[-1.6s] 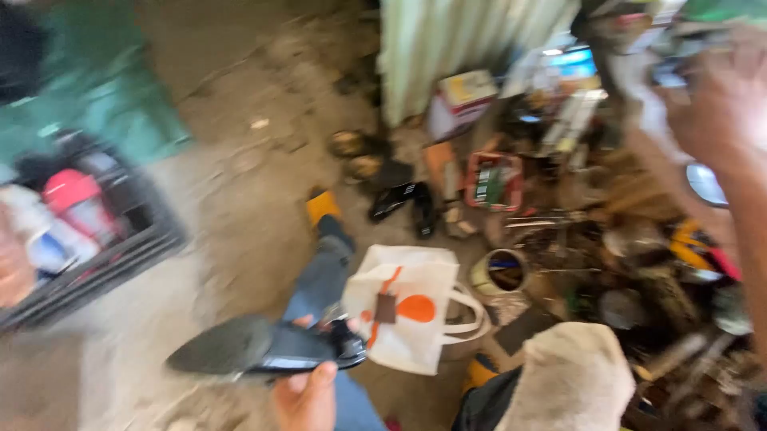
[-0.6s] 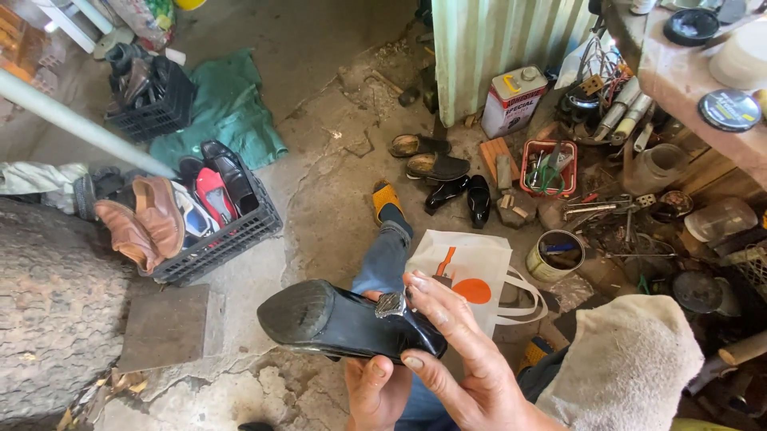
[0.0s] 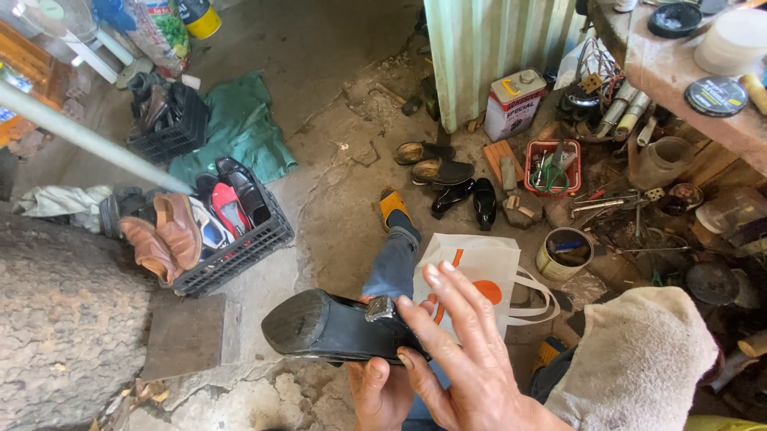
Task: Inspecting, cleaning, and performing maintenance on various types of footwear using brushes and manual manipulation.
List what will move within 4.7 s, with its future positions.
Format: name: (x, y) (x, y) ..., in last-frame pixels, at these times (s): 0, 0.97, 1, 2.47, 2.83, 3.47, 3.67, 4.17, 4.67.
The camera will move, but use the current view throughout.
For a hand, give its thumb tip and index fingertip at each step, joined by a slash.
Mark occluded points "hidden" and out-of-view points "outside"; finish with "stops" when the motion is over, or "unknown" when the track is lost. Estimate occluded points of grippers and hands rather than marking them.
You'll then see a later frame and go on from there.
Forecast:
black high-heeled mule with gold buckle: (342, 329) (356, 325) (355, 324) (346, 297) (350, 287) (355, 273) (355, 262) (367, 261) (374, 276)
left hand: (378, 362)/(372, 302) (385, 362)/(383, 306) (384, 361)/(383, 306) (379, 332)/(379, 300) unknown
right hand: (403, 351)/(402, 300) (429, 353)/(422, 313) (431, 354)/(420, 314) (615, 187)/(594, 154) (682, 71)/(694, 51) (692, 40)/(691, 32) (683, 29)/(683, 31) (555, 144)/(548, 113) (487, 286)/(452, 274)

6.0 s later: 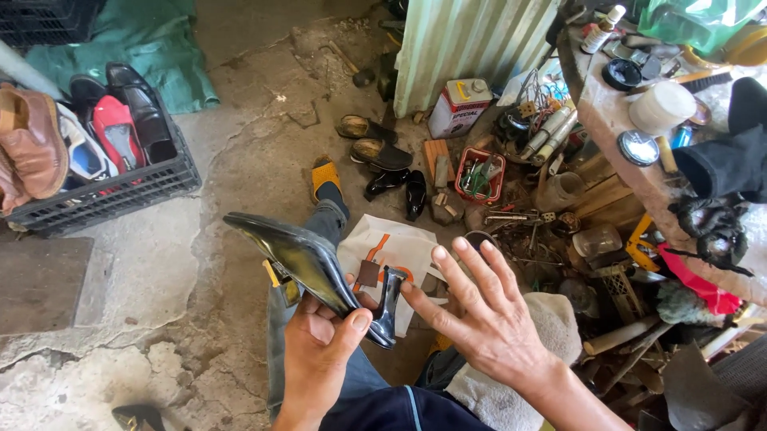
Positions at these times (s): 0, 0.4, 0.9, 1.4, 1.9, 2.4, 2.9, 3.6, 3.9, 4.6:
black high-heeled mule with gold buckle: (309, 268) (310, 273) (305, 293) (287, 304) (333, 368) (282, 345) (392, 372) (410, 362) (387, 361) (371, 356)
left hand: (366, 313)/(355, 280) (335, 308)/(354, 280) (334, 327)/(350, 279) (363, 341)/(338, 287) (401, 329)/(360, 294) (374, 336)/(331, 285) (375, 350)/(381, 323) (389, 328)/(388, 304) (388, 324)/(366, 312) (380, 309)/(348, 310)
right hand: (438, 302)/(405, 286) (461, 303)/(438, 277) (454, 309)/(385, 280) (448, 335)/(404, 284) (455, 338)/(407, 276) (467, 339)/(416, 284) (435, 332)/(416, 297) (418, 294)/(388, 285) (396, 300)/(383, 287) (417, 311)/(397, 301)

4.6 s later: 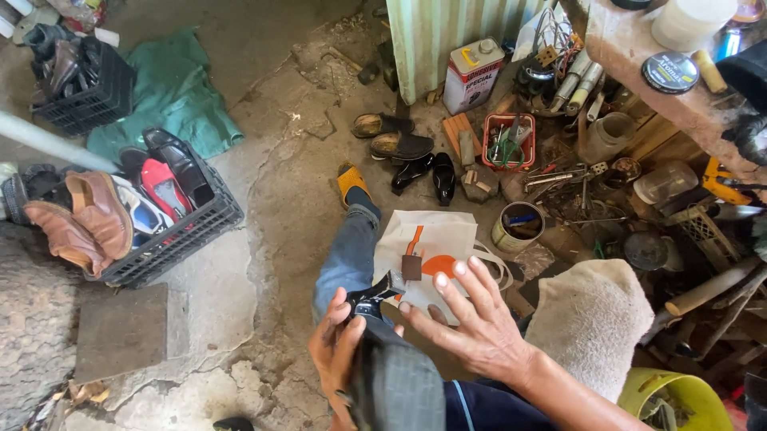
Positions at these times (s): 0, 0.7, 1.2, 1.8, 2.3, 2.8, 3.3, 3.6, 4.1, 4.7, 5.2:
black high-heeled mule with gold buckle: (389, 365) (335, 303) hidden hidden (353, 287) (326, 336) (361, 326) (363, 323) (469, 386) (504, 381) (481, 387)
left hand: (394, 316)/(357, 324) (362, 307)/(315, 287) unknown
right hand: (432, 313)/(405, 307) (556, 197)/(534, 168) (627, 19)/outside (632, 13)/outside (580, 28)/outside (473, 272)/(444, 259) (454, 337)/(419, 306) (463, 345)/(436, 324) (491, 334)/(450, 302) (486, 315)/(450, 306) (511, 320)/(474, 298)

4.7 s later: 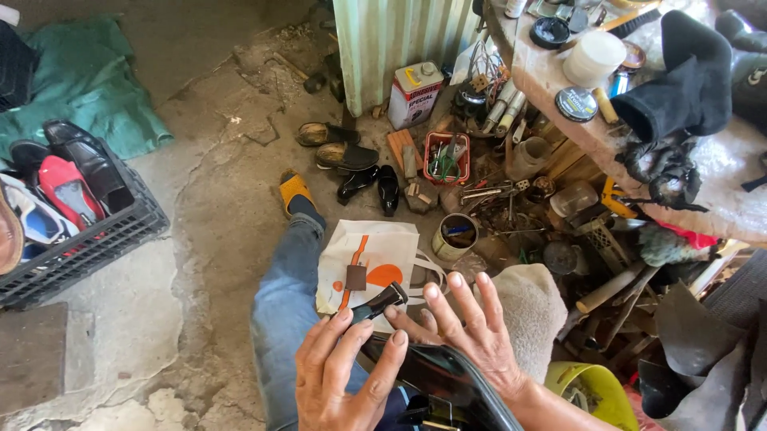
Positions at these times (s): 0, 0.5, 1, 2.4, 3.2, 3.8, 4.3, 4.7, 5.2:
black high-heeled mule with gold buckle: (437, 377) (417, 386) (408, 388) (279, 335) (264, 336) (278, 324) (179, 354) outside outside
left hand: (394, 344)/(402, 336) (406, 376)/(413, 364) (396, 378)/(405, 374) (329, 372)/(320, 305) (331, 353)/(304, 301) (294, 354)/(308, 307) (249, 380)/(259, 348) outside outside
right hand: (422, 317)/(388, 309) (444, 319)/(410, 300) (452, 353)/(426, 320) (386, 355)/(359, 294) (381, 330)/(370, 285) (364, 333)/(353, 300) (379, 328)/(369, 304) (374, 315)/(368, 297) (382, 333)/(378, 316)

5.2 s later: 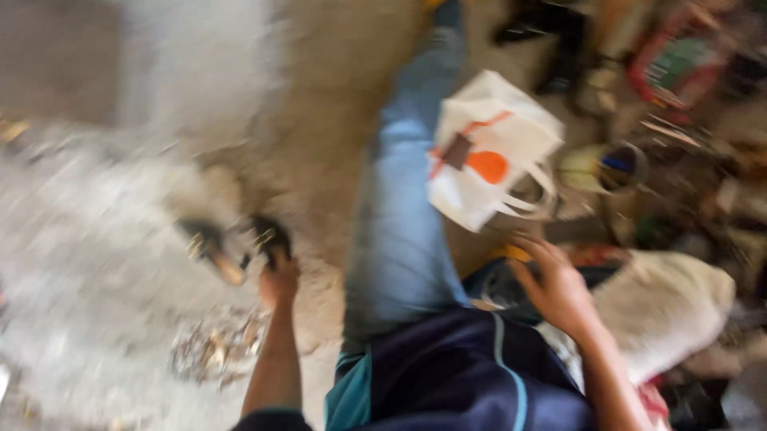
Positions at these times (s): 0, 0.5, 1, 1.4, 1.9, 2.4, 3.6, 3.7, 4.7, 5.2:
black high-heeled mule with gold buckle: (270, 242) (271, 251) hidden hidden hidden hidden hidden hidden hidden (252, 315)
white tote bag with orange print: (491, 152) (491, 152) (491, 152) (491, 152) (476, 159) (506, 169) (550, 179) (562, 171) stops
small brown square sheet: (457, 150) (457, 150) (451, 155) (458, 148) (462, 150) (641, 138) hidden hidden hidden hidden
left hand: (293, 250)/(284, 264) (295, 249)/(269, 254) (430, 132)/(406, 91) (460, 116)/(456, 79) (437, 130)/(432, 130) (520, 143)/(506, 152) unknown
right hand: (510, 265)/(510, 241) (485, 204)/(486, 190) (447, 173)/(443, 153) (456, 171)/(452, 155) (458, 165)/(454, 155) (646, 144)/(661, 146) (700, 199)/(712, 191) outside outside unknown

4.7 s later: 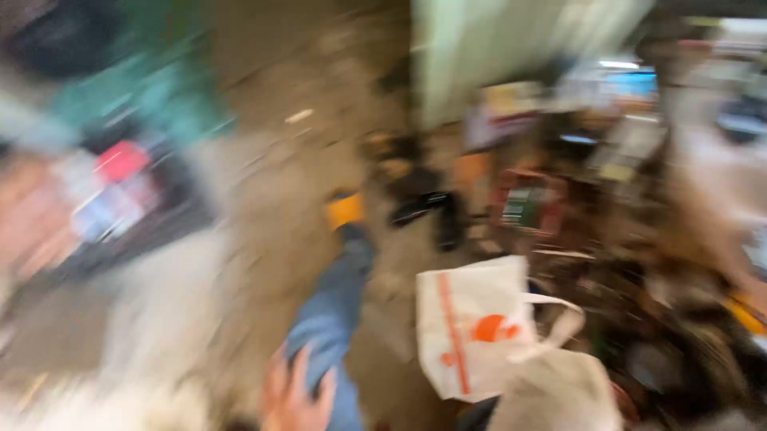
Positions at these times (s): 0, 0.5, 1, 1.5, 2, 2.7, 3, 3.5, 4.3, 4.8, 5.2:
wooden shoe brush: hidden hidden outside outside outside outside outside (379, 414) outside outside outside
left hand: (330, 378)/(314, 350) outside/(305, 390) outside outside outside outside outside outside/(362, 416) outside outside outside

